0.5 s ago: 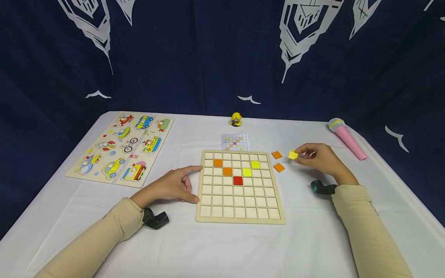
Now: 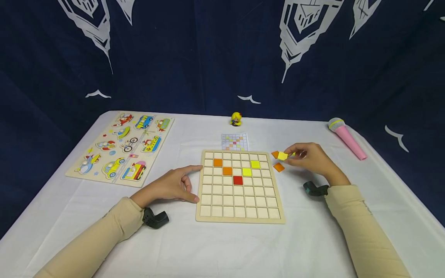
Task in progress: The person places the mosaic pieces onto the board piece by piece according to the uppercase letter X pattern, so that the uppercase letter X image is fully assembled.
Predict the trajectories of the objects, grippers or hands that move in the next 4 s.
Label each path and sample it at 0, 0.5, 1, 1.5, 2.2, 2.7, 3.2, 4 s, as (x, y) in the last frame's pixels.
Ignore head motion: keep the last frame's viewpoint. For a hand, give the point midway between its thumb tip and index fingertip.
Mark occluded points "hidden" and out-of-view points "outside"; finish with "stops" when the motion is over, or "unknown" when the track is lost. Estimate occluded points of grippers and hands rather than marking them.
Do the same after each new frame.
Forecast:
yellow square mosaic tile: (282, 156) (270, 159) (260, 165) (251, 170) (235, 182) (229, 187) stops
right hand: (290, 158) (278, 162) (268, 168) (259, 173) (242, 185) (237, 189) (236, 191) (250, 186)

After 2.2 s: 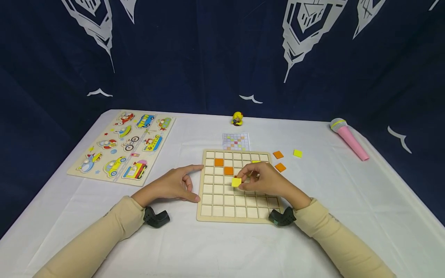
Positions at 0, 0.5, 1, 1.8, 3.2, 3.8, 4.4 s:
yellow square mosaic tile: (236, 182) (231, 187) stops
right hand: (244, 185) (239, 189) (238, 191) (252, 186) (290, 165) (288, 169) (288, 171)

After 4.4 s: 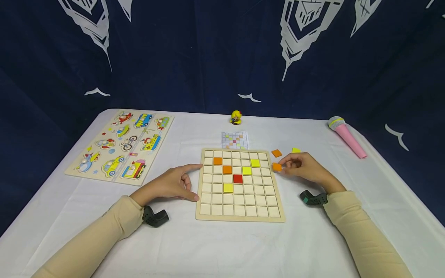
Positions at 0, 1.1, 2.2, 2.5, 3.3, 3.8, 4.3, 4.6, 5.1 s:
orange square mosaic tile: (277, 167) (257, 184) (249, 188) stops
right hand: (286, 169) (266, 186) (258, 191) (258, 190) (284, 155) (304, 146) (306, 150) stops

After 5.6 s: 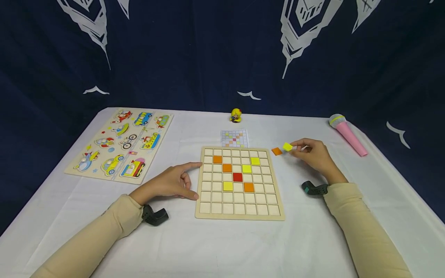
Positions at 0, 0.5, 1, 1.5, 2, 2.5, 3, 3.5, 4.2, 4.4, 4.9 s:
yellow square mosaic tile: (288, 147) (271, 152) (260, 158) (247, 168) (233, 178) (223, 189) (218, 196) stops
right hand: (295, 149) (279, 155) (268, 161) (257, 171) (242, 181) (232, 192) (227, 198) (227, 196) (256, 176) (269, 164) (286, 146)

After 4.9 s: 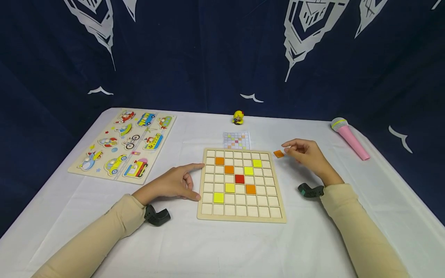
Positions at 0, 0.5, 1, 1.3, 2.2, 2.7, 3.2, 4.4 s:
orange square mosaic tile: (279, 154) (279, 154) (279, 154) (279, 154) (279, 156) (281, 164) (275, 176) hidden
right hand: (288, 148) (293, 146) (289, 152) (286, 153) (287, 157) (289, 167) (283, 178) unknown

